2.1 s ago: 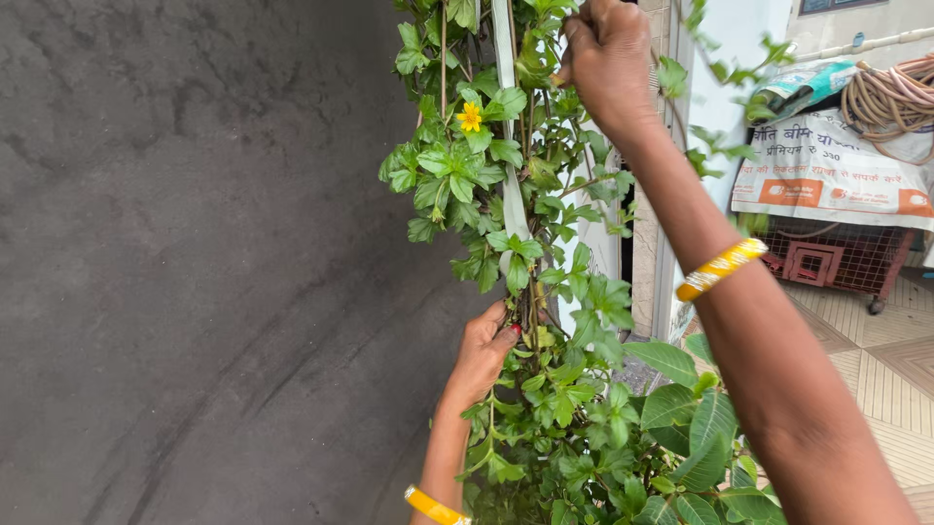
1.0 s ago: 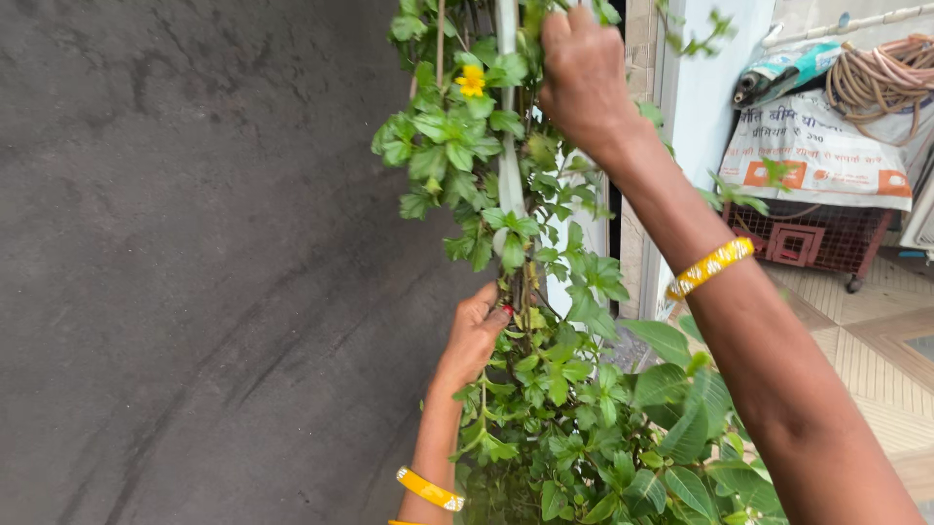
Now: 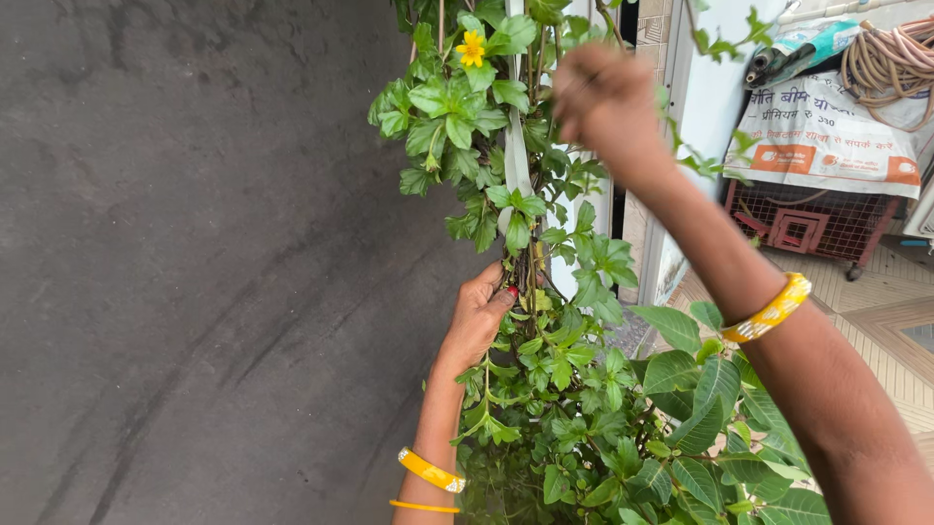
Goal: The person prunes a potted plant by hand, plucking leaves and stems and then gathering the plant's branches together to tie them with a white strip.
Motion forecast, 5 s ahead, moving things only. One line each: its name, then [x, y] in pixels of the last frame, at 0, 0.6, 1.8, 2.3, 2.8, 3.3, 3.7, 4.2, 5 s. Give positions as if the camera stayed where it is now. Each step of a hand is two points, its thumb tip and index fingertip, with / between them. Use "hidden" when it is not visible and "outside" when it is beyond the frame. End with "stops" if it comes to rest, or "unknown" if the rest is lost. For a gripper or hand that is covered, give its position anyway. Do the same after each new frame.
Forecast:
small yellowish leaves: hidden hidden hidden hidden hidden [564, 144] [544, 137] [520, 128] hidden
left hand: [517, 292]/[533, 270] [519, 295]/[532, 268] [525, 292]/[528, 255] [526, 284]/[495, 241] [508, 135]/[465, 110] [481, 129]/[484, 141] [473, 136]/[477, 122] [477, 140]/[484, 129] [484, 149]/[479, 133]
right hand: [556, 78]/[551, 85] [510, 168]/[493, 146] [511, 148]/[497, 127] [538, 147]/[548, 140] [527, 151]/[522, 143] [584, 138]/[565, 130] [520, 148]/[521, 134] [529, 102]/[530, 109] [528, 133]/[536, 134]

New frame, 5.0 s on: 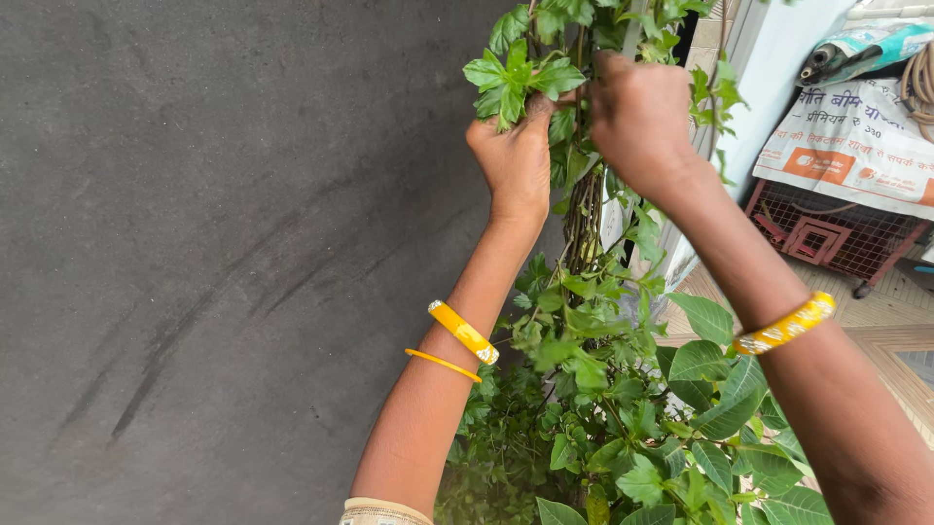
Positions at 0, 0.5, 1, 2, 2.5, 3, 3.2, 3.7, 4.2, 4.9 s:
left hand: [546, 97]/[543, 78] [530, 98]/[529, 80] [540, 249]/[524, 217] [549, 434]/[548, 411] [624, 489]/[609, 451] [528, 511]/[531, 487] outside/[521, 506] outside/[479, 508] [490, 487]/[493, 467] [524, 447]/[551, 426]
right hand: [595, 86]/[604, 88] [592, 89]/[607, 102] [816, 324]/[809, 326] [932, 434]/[932, 414] [843, 462]/[825, 450] [884, 460]/[895, 475] outside/[797, 501] outside [536, 506]/[545, 488] [500, 500]/[510, 493]

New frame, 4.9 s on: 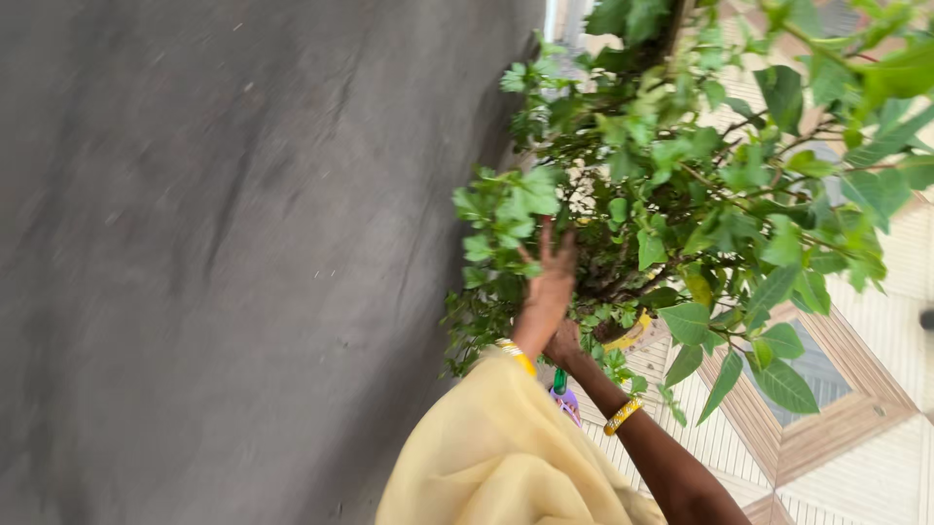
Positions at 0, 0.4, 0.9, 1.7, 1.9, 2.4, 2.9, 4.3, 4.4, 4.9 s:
left hand: [554, 275]/[575, 244] [512, 271]/[527, 237] [520, 263]/[537, 233] [514, 272]/[523, 252] [518, 281]/[528, 253] [508, 256]/[527, 213] [493, 258]/[516, 214] [463, 264]/[487, 233] [466, 267]/[495, 247] [513, 285]/[528, 259]
right hand: [531, 326]/[536, 315] [558, 245]/[564, 237] [525, 241]/[524, 246] [549, 260]/[545, 250] [544, 239]/[544, 246] [543, 251]/[545, 251] [562, 261]/[557, 263] [555, 245]/[560, 240] [556, 241]/[557, 235] [536, 254]/[526, 253]

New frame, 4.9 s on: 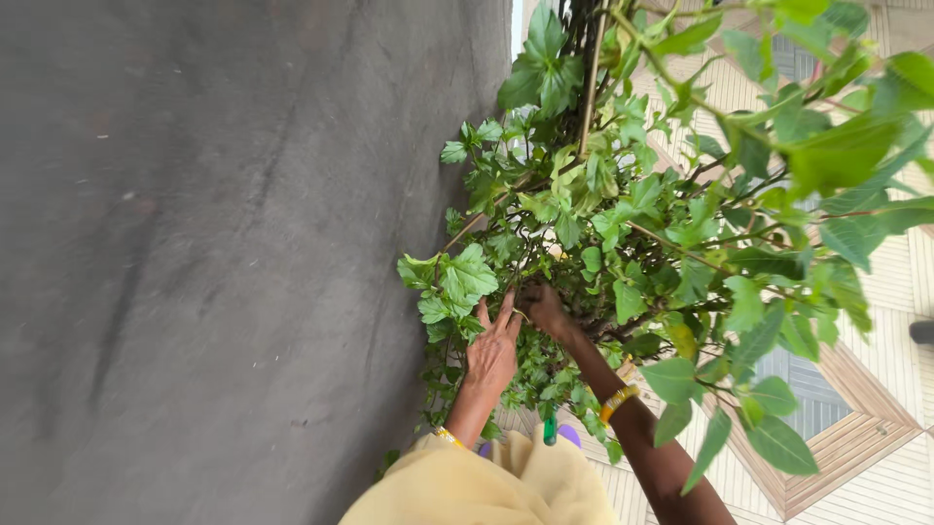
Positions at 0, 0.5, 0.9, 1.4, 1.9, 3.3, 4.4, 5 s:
left hand: [502, 342]/[516, 312] [489, 342]/[507, 303] [508, 341]/[517, 312] [513, 328]/[523, 285] [528, 327]/[531, 321] [517, 343]/[522, 331] [517, 363]/[520, 350] [510, 369]/[515, 352]
right hand: [525, 303]/[515, 303] [526, 276]/[522, 277] [522, 269]/[521, 271] [526, 284]/[524, 283] [546, 303]/[545, 308] [568, 313]/[563, 314] [528, 322]/[524, 311] [515, 333]/[521, 327]

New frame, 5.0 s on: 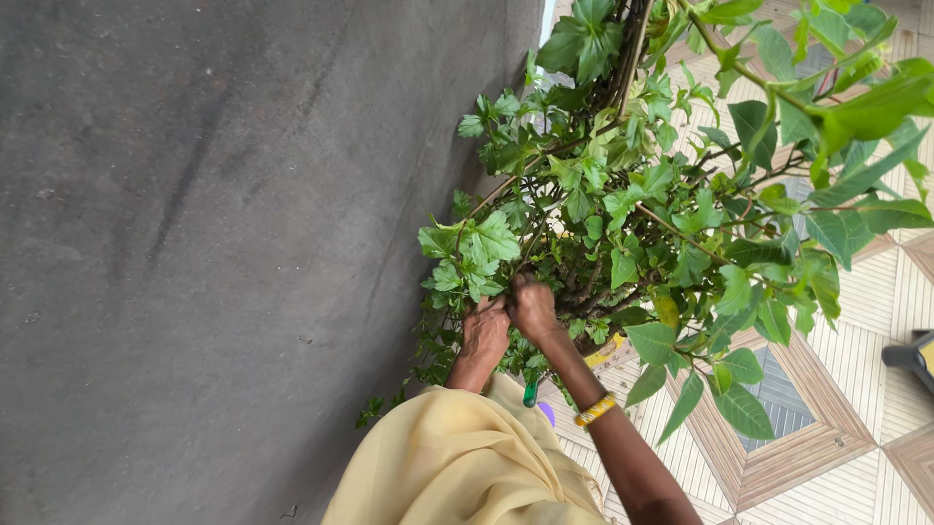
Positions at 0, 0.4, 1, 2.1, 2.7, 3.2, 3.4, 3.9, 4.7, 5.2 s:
left hand: [499, 327]/[506, 312] [501, 327]/[513, 315] [508, 303]/[508, 287] [521, 314]/[523, 298] [525, 304]/[528, 279] [552, 273]/[521, 228] [559, 266]/[517, 217] [523, 281]/[517, 255] [544, 276]/[532, 239] [539, 284]/[529, 254]
right hand: [509, 294]/[516, 289] [527, 302]/[521, 306] [533, 299]/[524, 291] [564, 370]/[563, 370] [748, 275]/[746, 277] [645, 362]/[644, 362] [584, 355]/[583, 354] [561, 276]/[555, 270] [531, 226]/[542, 205] [531, 226]/[537, 215]

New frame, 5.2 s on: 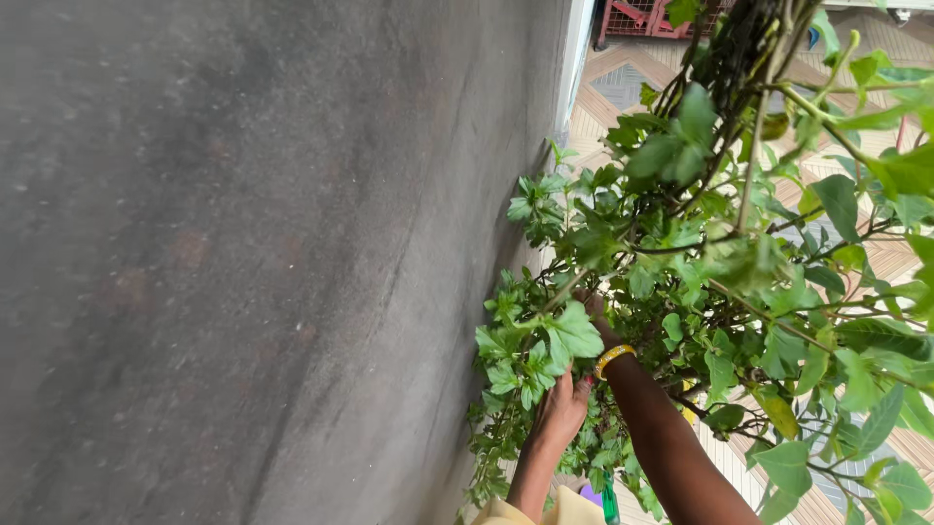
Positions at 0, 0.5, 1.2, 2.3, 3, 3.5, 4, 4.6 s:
left hand: [586, 380]/[567, 347] [581, 369]/[562, 334] [590, 371]/[560, 332] [551, 416]/[541, 396] [591, 457]/[558, 424] [629, 464]/[619, 442] [581, 436]/[572, 425] [528, 442]/[544, 422]
right hand: [557, 308]/[560, 295] [556, 335]/[561, 327] [593, 365]/[594, 364] [615, 466]/[608, 453] [624, 431]/[608, 418] [606, 416]/[600, 398] [626, 398]/[623, 397] [583, 384]/[570, 383]

